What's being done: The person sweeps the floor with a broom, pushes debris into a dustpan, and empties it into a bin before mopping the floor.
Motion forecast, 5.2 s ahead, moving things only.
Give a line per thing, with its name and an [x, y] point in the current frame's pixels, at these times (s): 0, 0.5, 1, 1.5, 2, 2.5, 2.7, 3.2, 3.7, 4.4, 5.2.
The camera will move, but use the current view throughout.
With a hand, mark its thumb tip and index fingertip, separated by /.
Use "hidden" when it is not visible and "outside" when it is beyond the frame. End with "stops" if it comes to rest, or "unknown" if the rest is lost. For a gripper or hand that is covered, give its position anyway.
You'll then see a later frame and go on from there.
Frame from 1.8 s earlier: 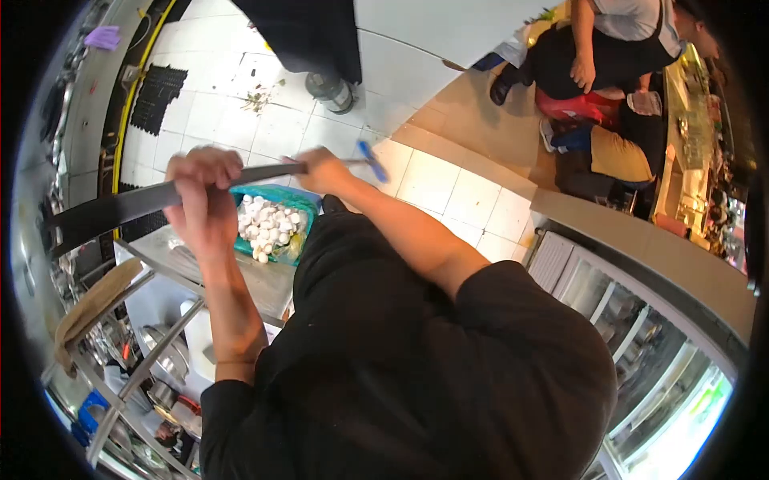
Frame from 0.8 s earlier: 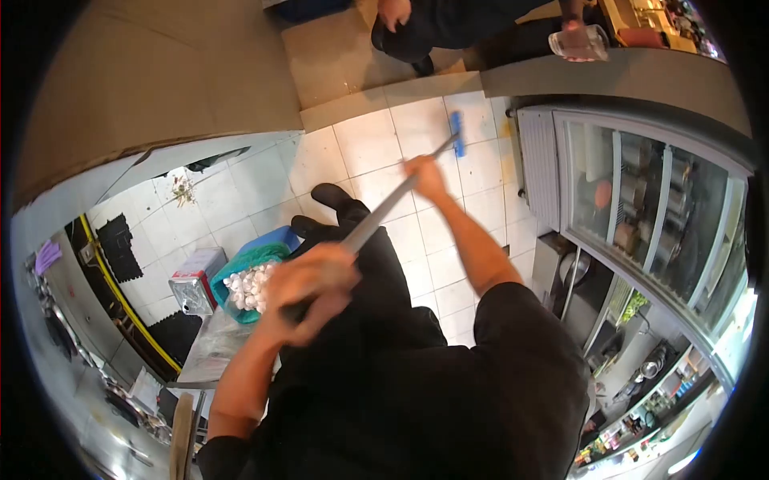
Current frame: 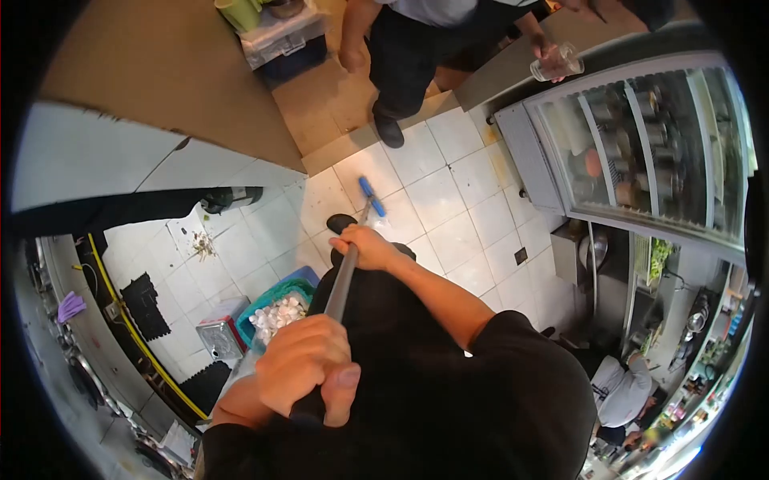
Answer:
broom with blue head and grey handle: [350, 258] [307, 310] [326, 310] [397, 302] [405, 265] [494, 188] [521, 181] [550, 206] [527, 198] [400, 253] [220, 314]
left hand: [343, 362]/[334, 379] [295, 392]/[295, 405] [341, 379]/[337, 396] [426, 410]/[407, 426] [466, 314]/[447, 346] [542, 213]/[527, 238] [543, 181]/[538, 194] [587, 222]/[587, 223] [586, 239]/[580, 247] [418, 329]/[413, 347] [181, 374]/[182, 384]
right hand: [334, 245]/[346, 250] [300, 280]/[303, 279] [305, 283]/[313, 286] [363, 276]/[362, 275] [370, 250]/[372, 248] [454, 189]/[452, 183] [495, 183]/[494, 181] [515, 206]/[519, 208] [483, 199]/[487, 200] [387, 239]/[396, 238] [250, 286]/[252, 281]

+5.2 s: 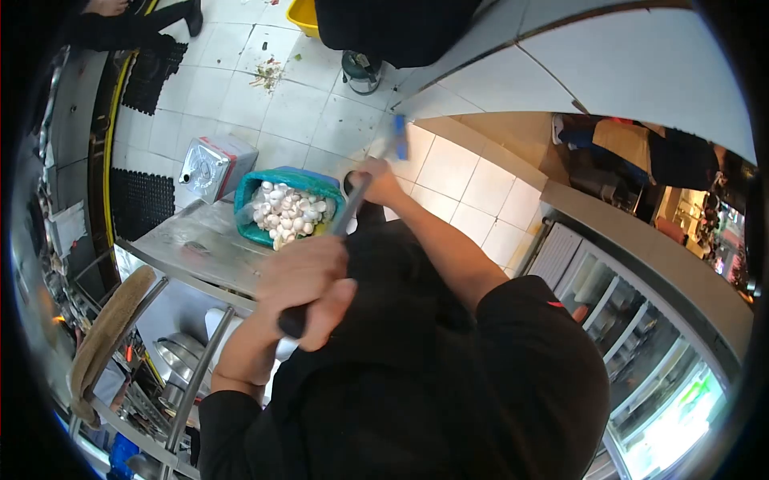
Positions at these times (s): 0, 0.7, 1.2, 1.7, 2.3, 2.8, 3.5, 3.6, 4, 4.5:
broom with blue head and grey handle: [354, 202] [248, 135] [207, 87] [192, 63] outside outside hidden outside outside outside
left hand: [343, 281]/[328, 297] [189, 239]/[155, 248] [93, 119]/[81, 141] [98, 54]/[84, 84] unknown
right hand: [354, 181]/[360, 180] [268, 125]/[276, 130] [235, 103]/[245, 106] [228, 90]/[238, 92] [159, 22]/[168, 18] outside outside outside outside outside

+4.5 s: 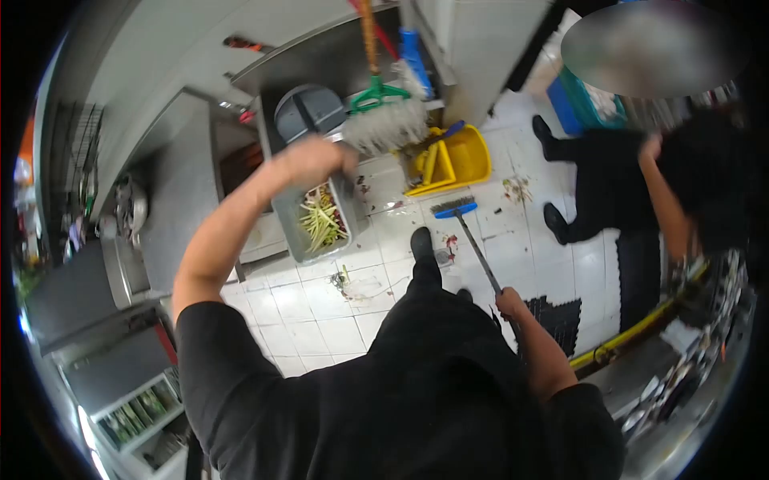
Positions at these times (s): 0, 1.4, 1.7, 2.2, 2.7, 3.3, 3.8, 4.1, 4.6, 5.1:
broom with blue head and grey handle: [489, 274] [565, 177] [556, 233] [570, 261] [514, 314] [518, 319] [513, 314] [501, 325] [550, 273] [568, 163]
grey dustpan with long black handle: [309, 120] [479, 270] [497, 248] [499, 246] [494, 247] [486, 259] [486, 251] [488, 251] [501, 234] [520, 220]
left hand: [323, 173]/[342, 166] [479, 293]/[474, 289] [495, 273]/[492, 272] [499, 266]/[496, 264] [509, 260]/[502, 259] [486, 281]/[487, 278] [485, 273]/[484, 269] [491, 275]/[486, 269] [497, 264]/[493, 262] [517, 251]/[514, 250]
right hand: [498, 296]/[498, 302] [566, 194]/[563, 196] [553, 249]/[554, 248] [571, 269]/[572, 279] [512, 323]/[515, 333] [509, 326]/[510, 333] [498, 335]/[504, 333] [502, 332]/[498, 346] [551, 285]/[546, 293] [567, 175]/[568, 179]

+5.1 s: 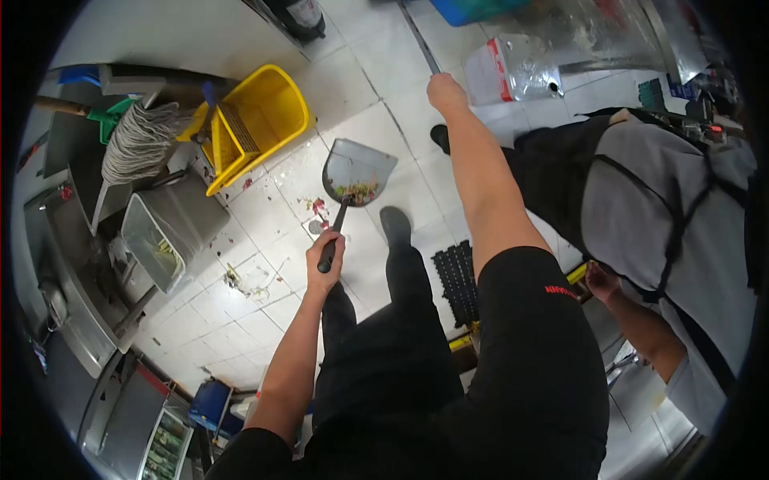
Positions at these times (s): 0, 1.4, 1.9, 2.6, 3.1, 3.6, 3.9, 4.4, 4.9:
broom with blue head and grey handle: [431, 62] [437, 278] [473, 151] [432, 203] [525, 259] [522, 303] [563, 267] [493, 343] [417, 364]
grey dustpan with long black handle: [356, 178] [320, 197] [359, 178] [332, 180] [395, 192] [453, 197] [493, 197] [442, 245] [309, 348]
left hand: [340, 240]/[338, 237] [321, 225]/[320, 225] [348, 211]/[347, 209] [321, 214]/[323, 215] [378, 232]/[376, 227] [436, 231]/[433, 225] [480, 225]/[481, 220] [417, 272]/[418, 267] [310, 380]/[310, 377]
right hand: [433, 83]/[440, 88] [453, 305]/[467, 304] [473, 184]/[479, 189] [441, 226]/[445, 223] [516, 282]/[519, 289] [514, 323]/[517, 325] [553, 272]/[553, 286] [489, 402]/[491, 406] [417, 370]/[427, 379]

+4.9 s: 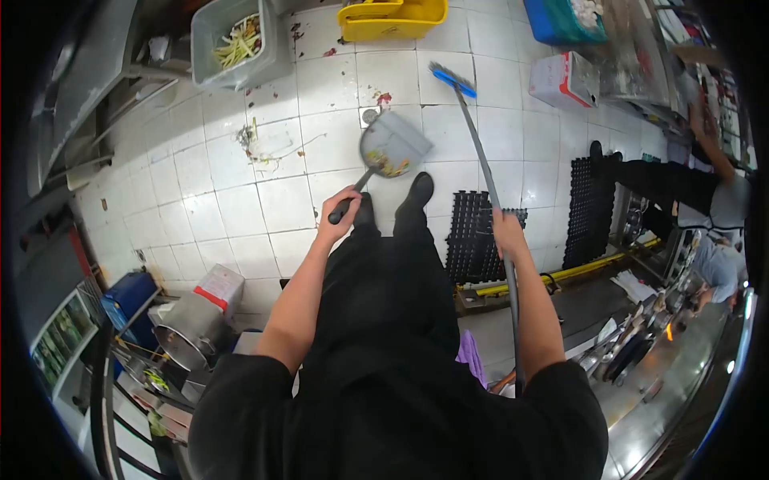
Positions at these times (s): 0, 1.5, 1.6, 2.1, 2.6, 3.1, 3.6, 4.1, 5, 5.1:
broom with blue head and grey handle: [495, 202] [353, 79] [371, 69] [407, 110] [419, 105] [433, 129] [418, 154] [281, 122] [313, 141] [310, 134]
grey dustpan with long black handle: [390, 148] [300, 114] [296, 105] [300, 86] [307, 88] [319, 105] [307, 124] [282, 168] [275, 200] [276, 201]
left hand: [357, 199]/[357, 196] [304, 146]/[304, 145] [299, 132]/[299, 131] [302, 99]/[304, 100] [319, 104]/[319, 104] [335, 126]/[337, 120] [337, 144]/[334, 138] [314, 205]/[311, 202] [303, 242]/[302, 240] [303, 245]/[302, 242]
right hand: [495, 208]/[495, 229] [351, 83]/[366, 99] [340, 53]/[349, 63] [422, 117]/[435, 120] [422, 113]/[443, 118] [435, 138]/[457, 145] [440, 174]/[463, 179] [289, 130]/[305, 128] [318, 146]/[342, 146] [315, 141]/[338, 139]

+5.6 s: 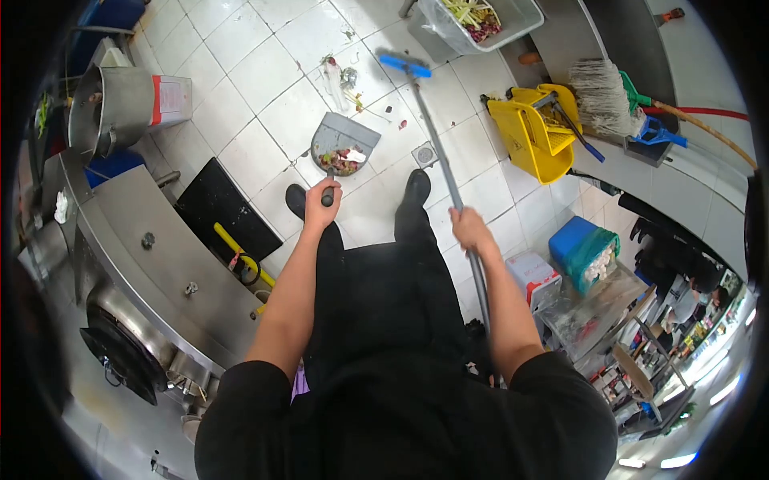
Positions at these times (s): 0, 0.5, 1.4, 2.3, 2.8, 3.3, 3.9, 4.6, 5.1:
broom with blue head and grey handle: [455, 198] [429, 264] [425, 207] [395, 226] [397, 186] [433, 238] [484, 220] [480, 256] [542, 298]
grey dustpan with long black handle: [344, 146] [370, 146] [327, 126] [286, 144] [308, 144] [331, 156] [417, 161] [447, 157] [484, 178]
left hand: [338, 187]/[337, 186] [372, 182]/[372, 179] [331, 139]/[332, 141] [292, 169]/[294, 167] [309, 174]/[308, 172] [325, 199]/[325, 195] [396, 187]/[396, 186] [430, 181]/[430, 180] [409, 181]/[413, 180]
right hand: [451, 205]/[459, 220] [433, 283]/[444, 295] [430, 221]/[439, 227] [404, 244]/[420, 250] [388, 198]/[395, 214] [426, 252]/[433, 266] [478, 230]/[479, 241] [477, 276]/[479, 284] [532, 330]/[527, 343]

